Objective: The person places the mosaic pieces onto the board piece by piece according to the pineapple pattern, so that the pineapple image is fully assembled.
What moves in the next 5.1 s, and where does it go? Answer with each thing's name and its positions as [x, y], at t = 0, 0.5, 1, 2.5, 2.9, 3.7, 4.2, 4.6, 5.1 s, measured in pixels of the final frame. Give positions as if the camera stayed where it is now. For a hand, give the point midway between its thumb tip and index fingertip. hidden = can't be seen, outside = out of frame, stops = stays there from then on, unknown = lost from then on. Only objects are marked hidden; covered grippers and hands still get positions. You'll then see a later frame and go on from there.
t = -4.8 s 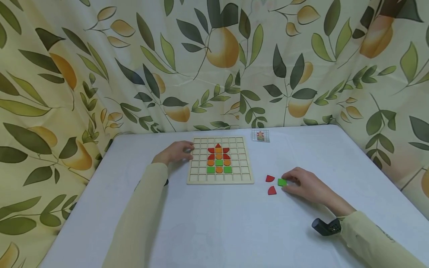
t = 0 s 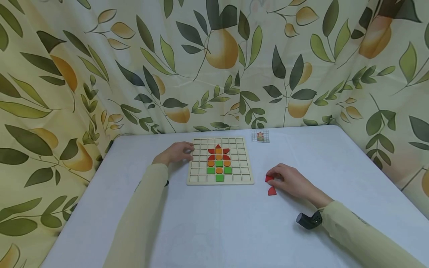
red quarter-circle mosaic tile: [269, 179] [267, 177] [255, 172] [231, 174] [227, 177] stops
right hand: [275, 180] [272, 179] [260, 173] [236, 175] [234, 177] [240, 171] [268, 177] [278, 189] [276, 186]

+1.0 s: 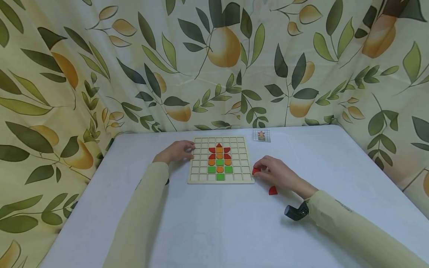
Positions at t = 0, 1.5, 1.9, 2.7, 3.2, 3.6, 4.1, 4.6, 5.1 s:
red quarter-circle mosaic tile: [256, 171] [232, 173] [228, 176] stops
red quarter-circle mosaic tile: [273, 191] [273, 191] [273, 191] [273, 191] [273, 191] [272, 191] [269, 186] [267, 185] [234, 173]
right hand: [261, 172] [237, 175] [235, 176] [241, 170] [269, 177] [280, 189] [277, 186] [274, 187] [241, 175]

